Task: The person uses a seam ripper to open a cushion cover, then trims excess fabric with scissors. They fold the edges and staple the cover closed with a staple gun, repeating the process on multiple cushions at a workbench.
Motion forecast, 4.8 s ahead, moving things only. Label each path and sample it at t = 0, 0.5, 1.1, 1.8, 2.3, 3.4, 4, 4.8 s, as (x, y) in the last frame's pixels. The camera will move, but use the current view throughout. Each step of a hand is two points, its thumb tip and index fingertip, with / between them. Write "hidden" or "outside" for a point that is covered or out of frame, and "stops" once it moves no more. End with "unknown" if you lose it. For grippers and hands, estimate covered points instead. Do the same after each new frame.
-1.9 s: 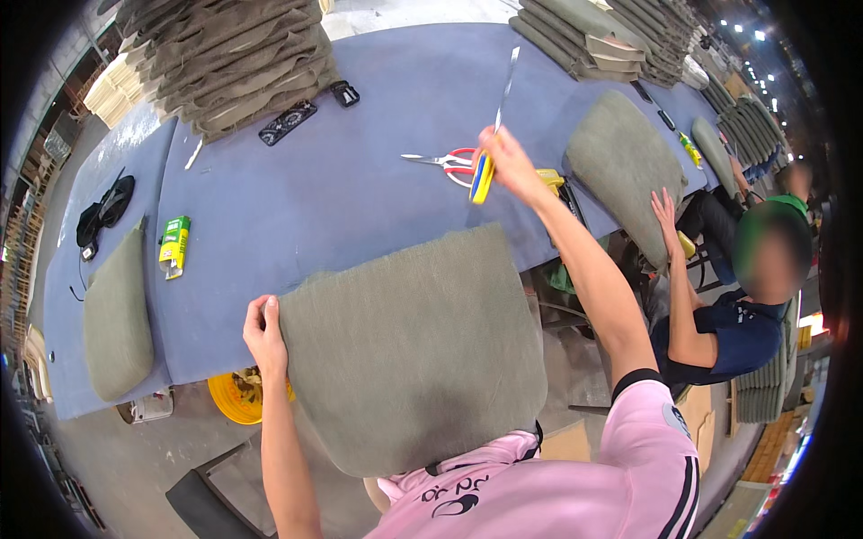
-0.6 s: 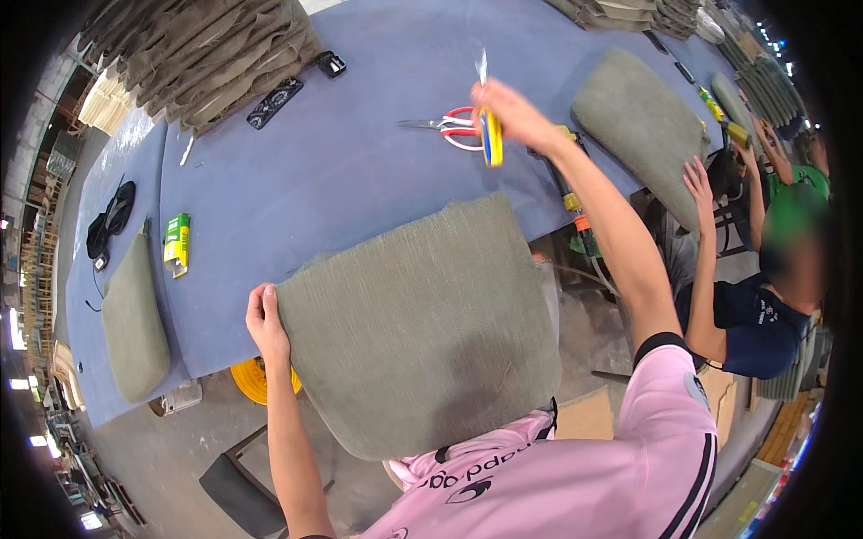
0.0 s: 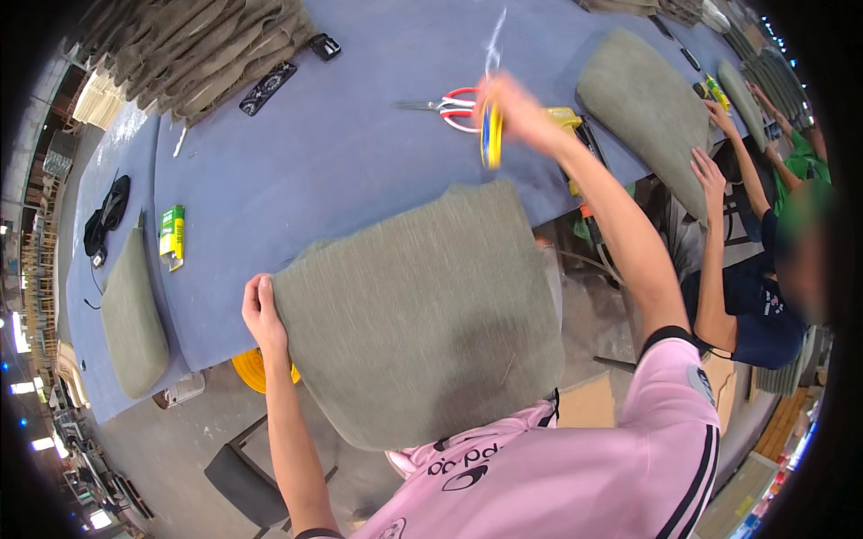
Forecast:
yellow-handled screwdriver-like tool: (492, 94) (526, 72) (276, 146) (313, 125) (433, 117) (459, 144) stops
olive green seat cushion: (418, 321) (419, 319) (400, 324) (410, 325) (421, 316) (445, 295) (441, 301) (438, 294)
left hand: (263, 280)/(272, 281) (268, 284)/(270, 274) (285, 275)/(284, 263) (283, 269)/(281, 266) (280, 267)/(279, 266) (274, 257)/(278, 258) (270, 256)/(266, 259) (269, 258)/(266, 259)
right hand: (484, 70)/(477, 86) (523, 56)/(507, 61) (260, 158)/(266, 162) (299, 131)/(304, 138) (439, 139)/(441, 119) (504, 307)/(534, 266) stops

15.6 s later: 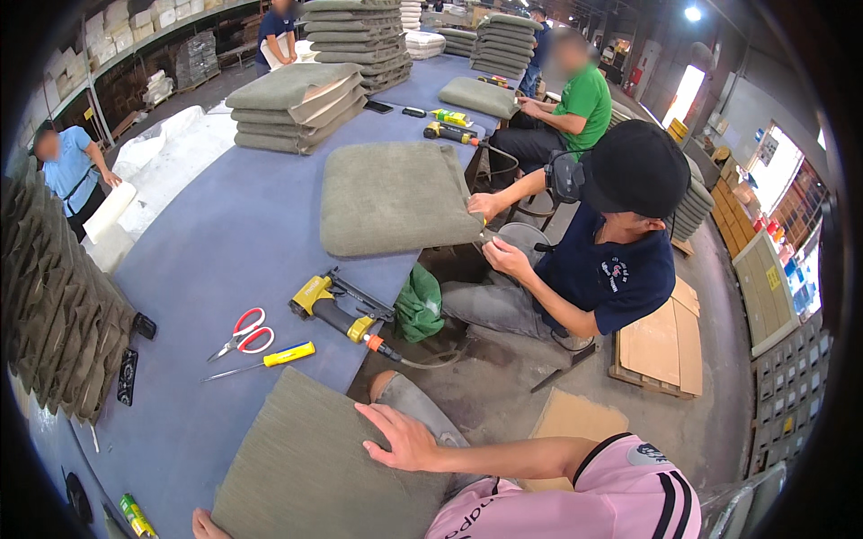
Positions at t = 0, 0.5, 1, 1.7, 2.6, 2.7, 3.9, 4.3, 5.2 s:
olive green seat cushion: (324, 466) (325, 468) (321, 465) (320, 464) (328, 488) (327, 487) (300, 474) (290, 500) (233, 464)
left hand: (204, 513)/(207, 511) (204, 513)/(206, 511) (202, 513)/(206, 510) (197, 520)/(210, 529) (209, 524)/(207, 519) (208, 524)/(205, 519) (201, 513)/(211, 516) (192, 486)/(190, 491) (152, 486)/(175, 497)
right hand: (368, 444)/(361, 403) (369, 445)/(363, 405) (368, 444)/(362, 403) (368, 445)/(361, 404) (298, 414)/(289, 380) (293, 412)/(285, 380) (281, 394)/(277, 361) (271, 392)/(278, 368) (238, 327)/(274, 315)

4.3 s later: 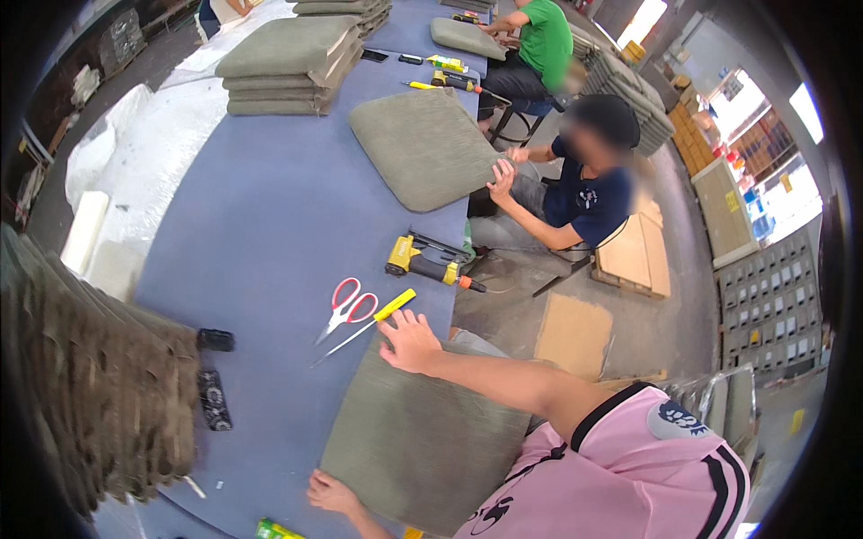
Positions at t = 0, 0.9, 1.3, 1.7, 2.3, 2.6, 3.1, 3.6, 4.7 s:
olive green seat cushion: (421, 431) (374, 438) (325, 527) (321, 519) (291, 492) (279, 520) outside hidden (179, 538)
left hand: (317, 471)/(312, 478) (308, 494)/(317, 491) outside outside outside outside outside stops
right hand: (384, 348)/(381, 325) (349, 304)/(363, 281) (338, 376)/(320, 392) (328, 416)/(330, 433) (379, 457)/(378, 434) (341, 490)/(337, 472) outside/(243, 528) outside/(127, 538) (231, 534)/(194, 538)

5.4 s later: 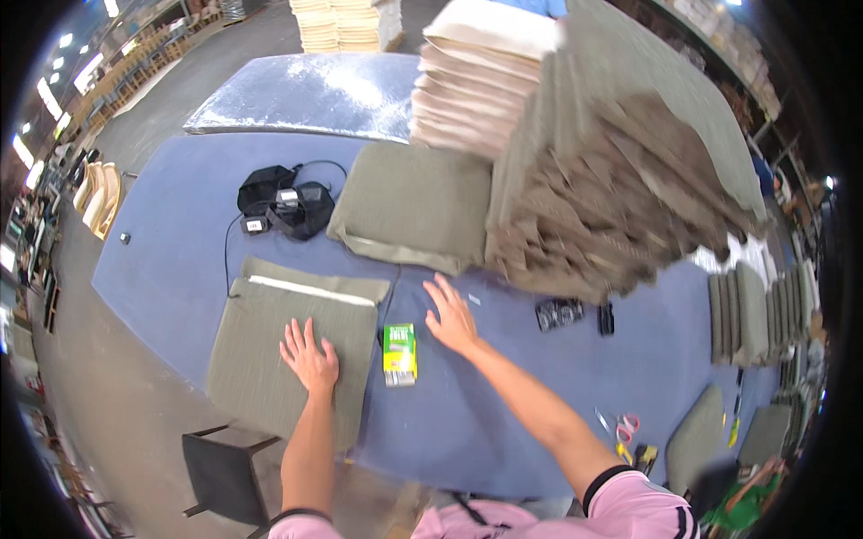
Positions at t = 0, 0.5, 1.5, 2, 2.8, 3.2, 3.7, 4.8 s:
yellow-handled screwdriver-like tool: (611, 435) (611, 435) (611, 435) (611, 435) (611, 435) (611, 435) (611, 435) (592, 517)
olive green seat cushion: (294, 350) (294, 350) (283, 349) (294, 393) (557, 447) (552, 454) (567, 448) (563, 480)
left hand: (325, 342)/(308, 320) (301, 399)/(276, 399) (276, 409)/(292, 400) (245, 501)/(207, 454) (495, 436)/(494, 423) (497, 420)/(491, 410) (492, 514)/(487, 497) (511, 491)/(494, 479)
right hand: (435, 316)/(432, 288) (581, 485)/(578, 485) (589, 451)/(576, 456) (577, 456)/(573, 448) (574, 513)/(586, 466) (602, 490)/(615, 458) (661, 418)/(663, 394) outside/(599, 530)

